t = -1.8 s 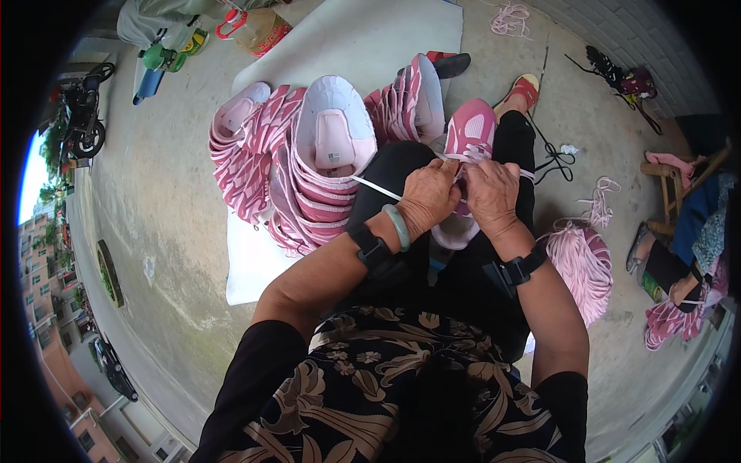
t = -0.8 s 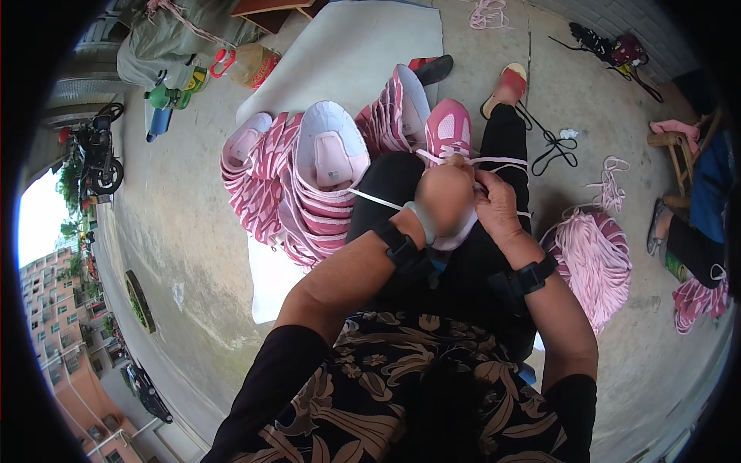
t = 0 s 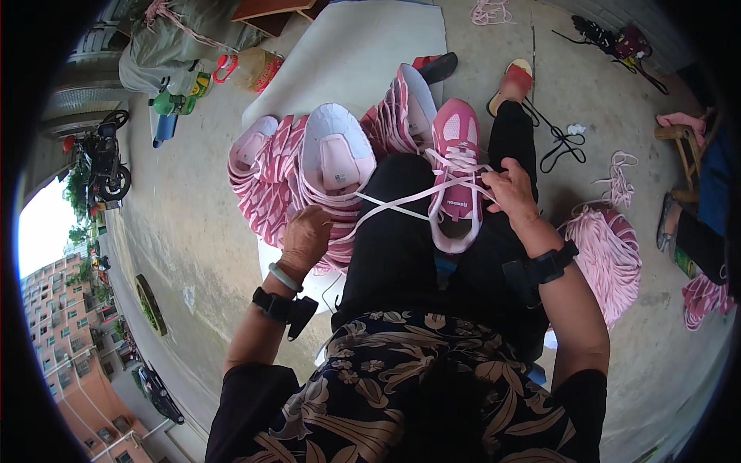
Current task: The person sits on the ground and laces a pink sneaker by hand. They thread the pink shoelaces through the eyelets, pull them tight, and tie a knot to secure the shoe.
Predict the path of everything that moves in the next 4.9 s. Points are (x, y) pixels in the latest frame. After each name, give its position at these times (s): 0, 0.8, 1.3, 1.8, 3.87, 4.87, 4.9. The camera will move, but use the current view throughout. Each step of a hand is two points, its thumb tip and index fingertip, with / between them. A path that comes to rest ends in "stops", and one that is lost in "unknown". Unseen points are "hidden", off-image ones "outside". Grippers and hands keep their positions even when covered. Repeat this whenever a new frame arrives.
left hand: (322, 228)/(324, 221) (439, 156)/(439, 151) (413, 149)/(411, 132) (408, 173)/(412, 164) (444, 207)/(435, 201) (442, 193)/(433, 190) (442, 192)/(432, 189)
right hand: (487, 176)/(500, 164) (491, 199)/(495, 191) (504, 166)/(504, 157) (503, 203)/(502, 194) (477, 191)/(490, 150) (487, 181)/(486, 152) (487, 179)/(485, 151)

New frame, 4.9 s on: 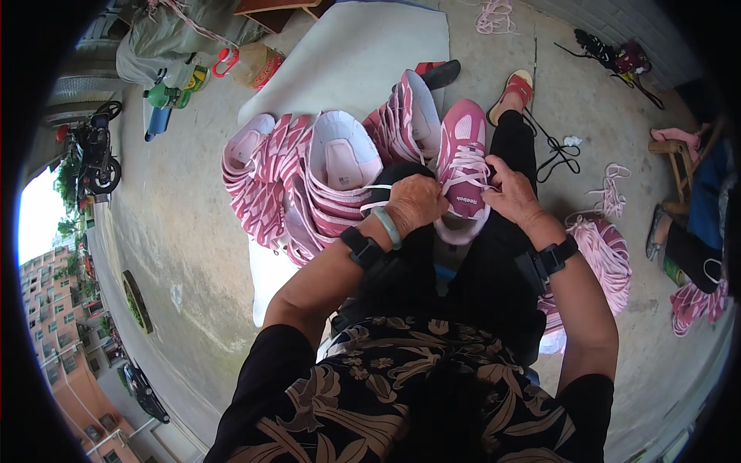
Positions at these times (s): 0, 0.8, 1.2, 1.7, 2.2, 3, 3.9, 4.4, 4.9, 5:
pink shoelace: (467, 167) (466, 164) (468, 167) (470, 170) (469, 174) (470, 173) (469, 191) (470, 185) (468, 172) (468, 170)
left hand: (444, 200)/(434, 196) (447, 181)/(455, 162) (445, 186)/(454, 168) (451, 185)/(446, 173) (388, 217)/(381, 218) (262, 185)/(263, 178) outside/(200, 453) (182, 352)/(168, 343) (202, 188)/(203, 186) (194, 194)/(195, 194)
right hand: (488, 189)/(487, 161) (487, 176)/(487, 168) (484, 205)/(484, 187) (507, 200)/(508, 195) (522, 213)/(522, 215) (621, 256)/(620, 246) (525, 204)/(525, 180) (466, 192)/(470, 187) (494, 195)/(501, 178) (506, 213)/(509, 199)

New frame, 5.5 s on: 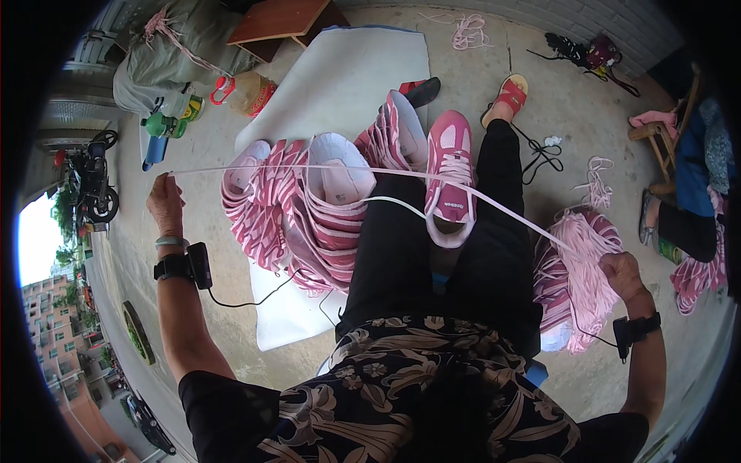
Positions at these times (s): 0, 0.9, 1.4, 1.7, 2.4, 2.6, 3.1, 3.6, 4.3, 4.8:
pink shoelace: (453, 174) (447, 169) (450, 173) (453, 175) (454, 161) (462, 163) (466, 167) (460, 168) (446, 172) (454, 168)
left hand: (168, 175)/(172, 175) (162, 203)/(171, 208) (192, 204)/(197, 204) (273, 231)/(269, 231) (432, 179)/(440, 161) (448, 183)/(458, 167) (467, 205)/(475, 199) (500, 196)/(504, 186) (142, 83)/(137, 82) (365, 151)/(370, 153)
right hand: (605, 265)/(606, 266) (451, 178)/(451, 176) (466, 165)/(470, 153) (494, 209)/(494, 203) (454, 166)/(438, 174) (470, 175)/(461, 186) (645, 116)/(633, 104) (675, 154)/(668, 151) (592, 188)/(590, 191) (532, 195)/(529, 191)

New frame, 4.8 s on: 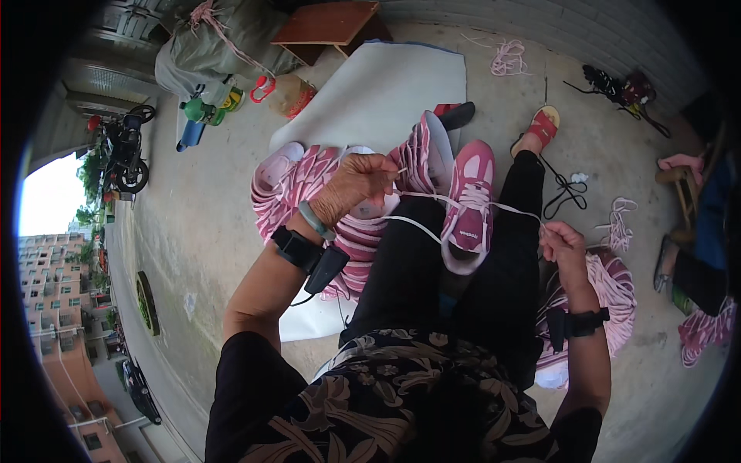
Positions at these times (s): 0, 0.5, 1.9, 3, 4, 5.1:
left hand: (390, 174)/(394, 176) (462, 219)/(459, 216) (460, 218)/(462, 215) (444, 203)/(444, 190) (460, 219)/(458, 210) (457, 220)/(465, 213)
right hand: (548, 233)/(546, 229) (490, 228)/(488, 218) (480, 229)/(486, 218) (567, 275)/(566, 265) (515, 228)/(511, 210) (487, 224)/(489, 224)

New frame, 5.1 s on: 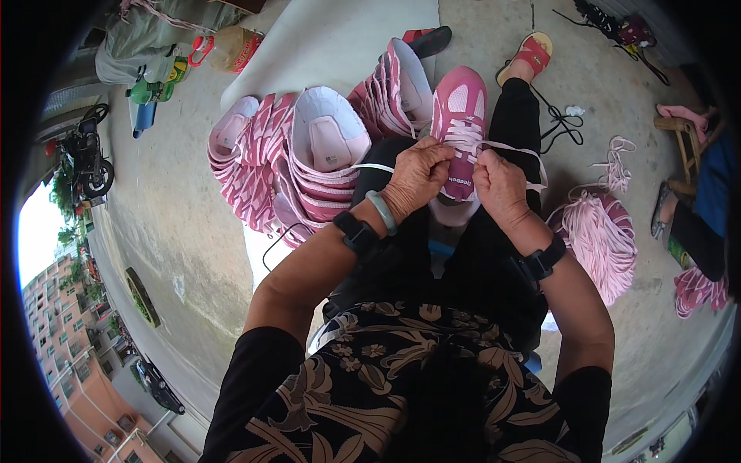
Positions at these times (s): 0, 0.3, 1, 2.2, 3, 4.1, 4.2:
left hand: (443, 163)/(452, 154) (443, 162)/(452, 154) (454, 154)/(456, 148) (411, 155)/(418, 147) (209, 176)/(211, 173) (434, 172)/(430, 179) (438, 155)/(436, 161)
right hand: (480, 166)/(483, 165) (470, 161)/(476, 159) (473, 163)/(477, 154) (498, 135)/(498, 131) (641, 216)/(640, 205) (487, 183)/(485, 194) (486, 159)/(482, 169)

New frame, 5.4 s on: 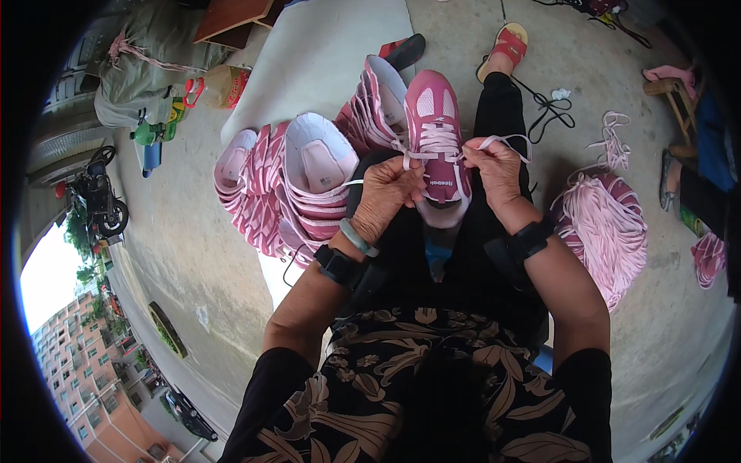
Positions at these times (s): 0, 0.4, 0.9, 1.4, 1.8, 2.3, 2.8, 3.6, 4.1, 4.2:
left hand: (420, 169)/(423, 172) (446, 167)/(449, 167) (407, 158)/(409, 155) (425, 152)/(424, 147) (436, 179)/(414, 158) (419, 173)/(419, 150) (416, 173)/(418, 151) (399, 160)/(392, 146) (403, 144)/(416, 147) (403, 133)/(418, 139)
right hand: (466, 150)/(466, 147) (461, 159)/(465, 156) (443, 179)/(448, 172) (444, 166)/(436, 146) (441, 159)/(437, 148) (433, 165)/(433, 154) (427, 156)/(430, 154) (563, 221)/(570, 216) (475, 180)/(475, 166) (476, 179)/(479, 174)

